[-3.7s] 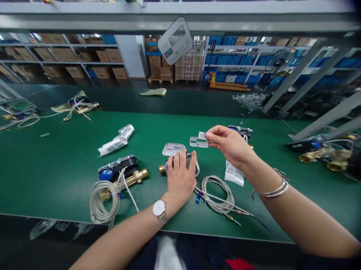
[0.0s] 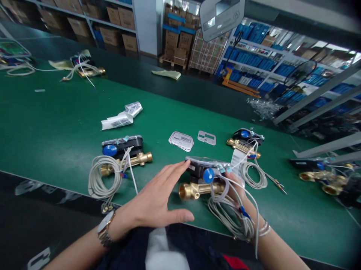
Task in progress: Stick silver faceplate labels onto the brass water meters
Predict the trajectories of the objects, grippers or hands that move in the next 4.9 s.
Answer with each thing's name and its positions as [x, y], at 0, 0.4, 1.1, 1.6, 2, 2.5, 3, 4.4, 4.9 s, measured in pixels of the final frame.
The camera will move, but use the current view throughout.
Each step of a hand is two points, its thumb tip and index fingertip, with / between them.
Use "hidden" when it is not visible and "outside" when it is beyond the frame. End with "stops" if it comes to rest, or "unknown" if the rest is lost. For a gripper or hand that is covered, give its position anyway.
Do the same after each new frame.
brass water meter with cables: [204, 177] [198, 175] [197, 165] stops
left hand: [194, 216]/[191, 163] [178, 151]/[185, 127] [181, 145]/[182, 137] [180, 145]/[182, 138] [182, 146]/[182, 139] [178, 137]/[186, 135] [179, 138]/[186, 134] [183, 146]/[186, 132] [182, 146]/[186, 132]
right hand: [209, 173]/[203, 171] [209, 171]/[206, 164] [201, 144]/[192, 146] [198, 146]/[192, 148] [198, 146]/[191, 144] [197, 146]/[191, 147] [197, 146]/[191, 146] [199, 146]/[191, 145] [198, 144]/[192, 143]

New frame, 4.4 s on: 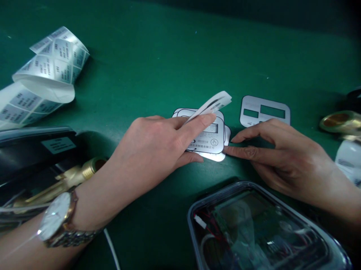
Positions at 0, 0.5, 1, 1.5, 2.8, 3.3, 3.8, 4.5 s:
brass water meter with cables: [262, 231] [262, 231] [262, 231] [262, 231] [262, 231] [262, 231] [262, 231] outside
silver faceplate label: [204, 137] [204, 137] [215, 124] hidden hidden hidden hidden hidden
stack of silver faceplate labels: [203, 129] [203, 128] [208, 147] [210, 142] stops
left hand: [202, 155]/[212, 114] [199, 153]/[212, 115] [230, 183]/[226, 83] unknown
right hand: [249, 153]/[227, 154] [249, 150]/[231, 150] [239, 137]/[227, 138] unknown

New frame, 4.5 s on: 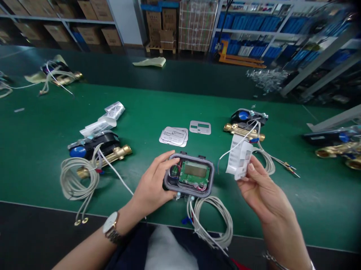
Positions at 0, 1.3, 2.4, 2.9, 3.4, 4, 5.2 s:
brass water meter with cables: [190, 175] [195, 166] [194, 167] stops
silver faceplate label: [243, 160] [196, 163] [195, 166] [196, 167] [195, 167] [195, 167] [199, 184]
left hand: [175, 184]/[178, 161] [181, 163]/[175, 170] [182, 165]/[174, 172] [183, 167]/[175, 172] [183, 167]/[174, 173] [186, 174]/[167, 161] [192, 195]/[178, 151]
right hand: [246, 164]/[246, 155] [216, 158]/[223, 173] [213, 162]/[220, 174] [213, 165]/[219, 174] [212, 166]/[219, 174] [211, 167]/[218, 175] [216, 197]/[220, 199]

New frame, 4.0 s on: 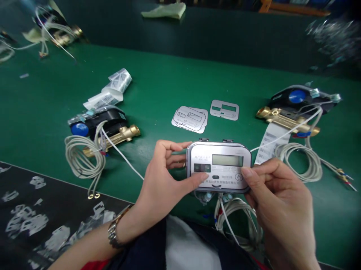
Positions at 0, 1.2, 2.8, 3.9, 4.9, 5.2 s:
brass water meter with cables: [218, 168] [215, 167] [208, 176] stops
silver faceplate label: [220, 167] [229, 196] outside [337, 148] [313, 190] [153, 164]
small silver specification sticker: hidden hidden [278, 173] [291, 173] [239, 262] [149, 222]
left hand: [207, 175]/[182, 154] [210, 198]/[196, 140] [288, 170]/[269, 168] [324, 176]/[277, 167] [205, 150]/[198, 142] [122, 180]/[123, 173]
right hand: [242, 169]/[250, 179] [253, 219]/[271, 236] [301, 186]/[350, 170] [295, 181]/[331, 161] [254, 256]/[327, 267] [165, 213]/[161, 195]

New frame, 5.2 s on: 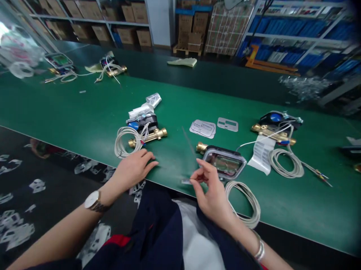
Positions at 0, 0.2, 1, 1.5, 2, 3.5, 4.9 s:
silver faceplate label: [190, 144] [172, 154] [168, 161] [172, 172] [179, 173] stops
small silver specification sticker: [186, 181] [170, 175] [169, 170] stops
left hand: [158, 162]/[155, 160] [150, 166]/[147, 162] [160, 163]/[155, 151] [160, 164]/[158, 168] [169, 161]/[165, 165] [172, 162]/[167, 163] [174, 186]/[170, 167]
right hand: [195, 180]/[196, 161] [178, 176]/[176, 158] [180, 164]/[183, 165] [186, 169]/[189, 177] [192, 171]/[198, 178] [194, 171]/[199, 175] [193, 171]/[199, 175]

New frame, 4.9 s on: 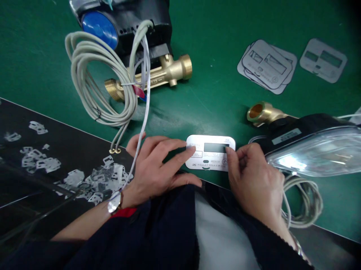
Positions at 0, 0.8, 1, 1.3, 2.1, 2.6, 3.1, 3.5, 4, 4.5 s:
brass water meter with cables: [313, 148] [313, 148] [313, 148] [312, 150] [357, 138] [341, 133] [344, 131] [343, 132] [341, 132] [340, 134]
silver faceplate label: [210, 153] [201, 183] [318, 192] hidden outside outside outside outside outside outside
small silver specification sticker: [195, 154] outside hidden hidden hidden hidden hidden hidden outside outside
left hand: [198, 177]/[195, 148] [184, 171]/[180, 164] [207, 180]/[208, 170] [265, 155]/outside outside/[352, 138] outside/[325, 133] outside/[322, 131] outside/[318, 134] [354, 123]/[316, 135] [347, 127]/[315, 135]
right hand: [228, 152]/[237, 160] [215, 212]/[221, 219] unknown

